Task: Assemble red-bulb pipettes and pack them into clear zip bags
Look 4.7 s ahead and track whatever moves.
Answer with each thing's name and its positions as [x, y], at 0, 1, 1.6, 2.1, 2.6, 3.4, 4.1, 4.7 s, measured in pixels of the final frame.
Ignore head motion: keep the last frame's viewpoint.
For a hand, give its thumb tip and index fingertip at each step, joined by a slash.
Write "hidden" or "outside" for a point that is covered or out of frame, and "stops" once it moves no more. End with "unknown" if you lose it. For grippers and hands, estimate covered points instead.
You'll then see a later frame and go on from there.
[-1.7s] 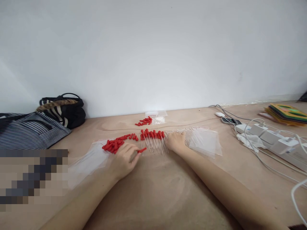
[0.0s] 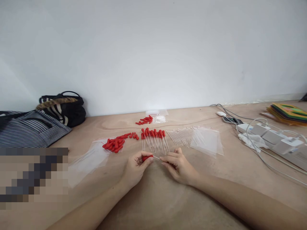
red rubber bulb: [147, 157] [150, 159] [165, 133] stops
clear glass pipette tube: [157, 158] [160, 158] [170, 137] [167, 143] stops
red rubber bulb: [137, 137] [137, 137] [137, 137] [138, 141] [140, 145] [149, 158] [146, 159] [149, 163]
clear glass pipette tube: hidden hidden hidden hidden [171, 132] [160, 155] [157, 159] [159, 162]
left hand: [153, 159]/[152, 157] [156, 162]/[156, 158] [136, 139]/[136, 137] [139, 137]/[138, 138] [140, 145]/[142, 143] [152, 161]/[154, 158] [150, 160]/[153, 155] [153, 165]/[154, 157]
right hand: [164, 163]/[159, 163] [166, 158]/[162, 159] [170, 139]/[170, 135] [172, 137]/[174, 139] [173, 136]/[175, 139] [170, 158]/[163, 158] [166, 163]/[159, 162] [168, 163]/[158, 162]

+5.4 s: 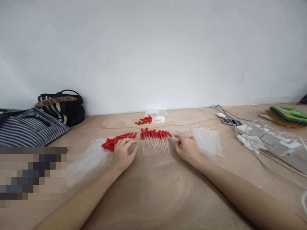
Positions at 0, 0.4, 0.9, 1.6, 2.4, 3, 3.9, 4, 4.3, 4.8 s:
clear glass pipette tube: [176, 139] [172, 139] [169, 144] hidden hidden hidden hidden hidden hidden hidden
red rubber bulb: hidden hidden [134, 132] [152, 166] [146, 157] [148, 162] [167, 134] [166, 133] [167, 134] [168, 135]
clear glass pipette tube: hidden hidden hidden [166, 140] [157, 158] [159, 160] [172, 138] [170, 138] [170, 140] [169, 144]
left hand: [138, 146]/[138, 143] [136, 137]/[134, 135] [134, 133]/[133, 133] [155, 165]/[158, 167] [150, 158]/[150, 156] [153, 163]/[154, 161] [136, 145]/[135, 141] [129, 142]/[129, 140] [126, 143]/[124, 140] [130, 138]/[128, 136]
right hand: [176, 142]/[174, 140] [171, 139]/[171, 140] [175, 137]/[176, 138] [171, 143]/[169, 142] [163, 162]/[160, 162] [166, 160]/[161, 162] [171, 140]/[169, 139] [169, 137]/[167, 135] [161, 139]/[161, 136] [174, 139]/[175, 141]

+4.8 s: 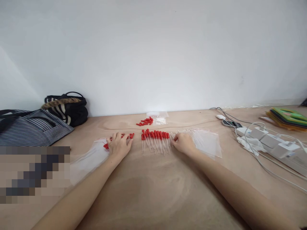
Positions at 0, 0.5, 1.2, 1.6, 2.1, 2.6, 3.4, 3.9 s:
red rubber bulb: hidden [133, 133] [148, 163] [147, 156] [148, 156] [147, 157] [149, 163] [148, 164]
clear glass pipette tube: hidden hidden [165, 157] [165, 156] [159, 153] [158, 156] [160, 160] [160, 161]
left hand: [131, 139]/[129, 137] [134, 136]/[132, 136] [153, 163]/[154, 165] [148, 157]/[149, 158] [150, 158]/[152, 157] [150, 158]/[153, 156] [155, 165]/[157, 161] [156, 165]/[157, 162]

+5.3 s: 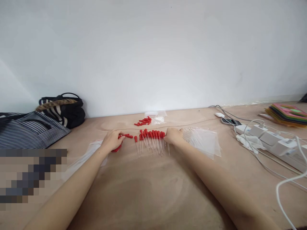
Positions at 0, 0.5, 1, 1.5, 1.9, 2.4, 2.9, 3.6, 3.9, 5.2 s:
red rubber bulb: hidden hidden [138, 145] [147, 165] [147, 164] [148, 158] [147, 163] [148, 168] [149, 165] [163, 132]
clear glass pipette tube: hidden hidden [169, 132] [164, 158] [162, 161] [157, 158] [156, 162] [158, 166] [159, 163] [168, 141]
left hand: [126, 136]/[125, 136] [130, 136]/[131, 136] [140, 147]/[140, 143] [149, 167]/[151, 168] [150, 165]/[152, 166] [151, 161]/[151, 159] [151, 164]/[153, 161] [155, 170]/[157, 168] [155, 169]/[155, 160] [120, 146]/[117, 148]
right hand: [168, 138]/[167, 137] [162, 137]/[161, 135] [169, 135]/[173, 138] [176, 163]/[175, 163] [168, 165]/[170, 163] [164, 159]/[162, 161] [164, 164]/[161, 167] [164, 164]/[159, 168] [164, 164]/[162, 164] [173, 137]/[175, 139]

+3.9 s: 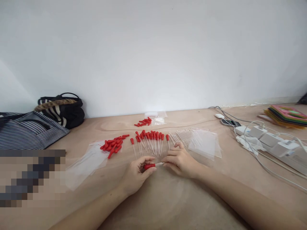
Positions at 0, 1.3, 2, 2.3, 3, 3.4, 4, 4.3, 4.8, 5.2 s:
red rubber bulb: [149, 166] [164, 133] [164, 133] [164, 133] [164, 133] [164, 133] [164, 133] [164, 133] hidden hidden
clear glass pipette tube: [160, 164] [169, 142] [169, 142] [169, 142] [169, 142] [169, 142] [169, 142] [169, 142] hidden hidden
red rubber bulb: hidden [117, 147] [148, 163] [149, 159] [148, 160] [150, 164] [149, 166] [154, 150] [166, 134] [169, 135]
clear glass pipette tube: hidden hidden [170, 134] [162, 151] [158, 162] [160, 163] [159, 164] [164, 151] [171, 138] [171, 144]
left hand: [155, 170]/[156, 161] [120, 146]/[117, 149] [150, 163]/[152, 164] [150, 160]/[152, 160] [151, 162]/[152, 161] [154, 166]/[155, 165] [155, 168]/[156, 166] [150, 167]/[148, 152] [118, 168]/[116, 164] [126, 165]/[125, 167]
right hand: [164, 165]/[162, 165] [173, 138]/[175, 140] [173, 137]/[172, 138] [170, 155]/[164, 153] [163, 166]/[160, 167] [167, 164]/[162, 166] [165, 165]/[160, 167] [169, 152]/[166, 153] [171, 139]/[170, 140] [176, 137]/[177, 139]

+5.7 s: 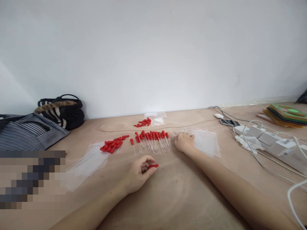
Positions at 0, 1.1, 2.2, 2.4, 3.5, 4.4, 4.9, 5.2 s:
red rubber bulb: [153, 166] [148, 157] [146, 168] [146, 168] [166, 135] stops
clear glass pipette tube: [173, 134] [156, 157] [157, 166] [157, 167] [171, 139] [171, 144] stops
red rubber bulb: hidden hidden hidden hidden hidden [117, 144] [142, 149] [149, 157]
clear glass pipette tube: hidden hidden hidden hidden hidden [173, 138] [171, 136] [164, 152]
left hand: [156, 169]/[156, 164] [153, 161]/[152, 157] [154, 169]/[154, 163] [154, 169]/[153, 163] [122, 146]/[121, 143] [119, 143]/[120, 142] [143, 151]/[144, 147] [153, 158]/[151, 157]
right hand: [177, 136]/[179, 139] [165, 162]/[157, 160] [164, 166]/[157, 167] [162, 167]/[157, 168] [173, 140]/[172, 142] [174, 140]/[177, 143] [175, 139]/[176, 141] [170, 154]/[165, 152]

